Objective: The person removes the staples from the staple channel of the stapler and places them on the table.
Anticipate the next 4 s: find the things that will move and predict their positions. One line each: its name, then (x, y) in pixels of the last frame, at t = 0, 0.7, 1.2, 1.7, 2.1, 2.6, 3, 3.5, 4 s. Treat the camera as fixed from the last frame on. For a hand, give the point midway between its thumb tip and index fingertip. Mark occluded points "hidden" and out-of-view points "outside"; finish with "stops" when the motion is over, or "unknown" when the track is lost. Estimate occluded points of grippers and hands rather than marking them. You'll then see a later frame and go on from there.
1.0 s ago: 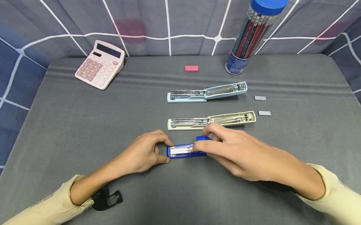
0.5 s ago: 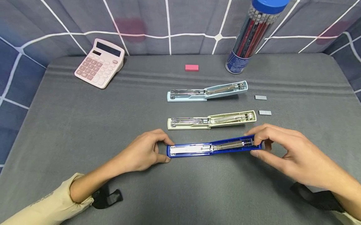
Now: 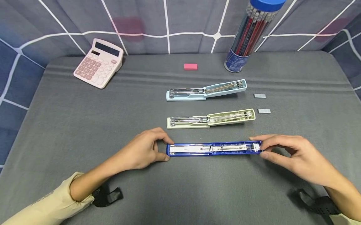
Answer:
right hand: (264, 156) (257, 152) (242, 145) (194, 152) (186, 156) (184, 157) (184, 157) (185, 157) (178, 157)

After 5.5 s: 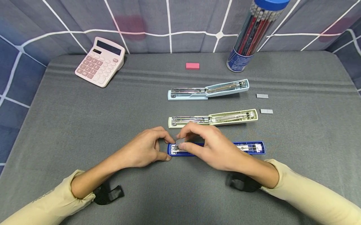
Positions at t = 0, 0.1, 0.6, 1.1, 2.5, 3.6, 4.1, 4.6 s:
silver strip of staples: (180, 142) (184, 137) (197, 135) (214, 137) (276, 140) (272, 134) stops
right hand: (178, 144) (182, 140) (193, 139) (206, 142) (269, 142) (267, 136) (268, 134) (270, 133)

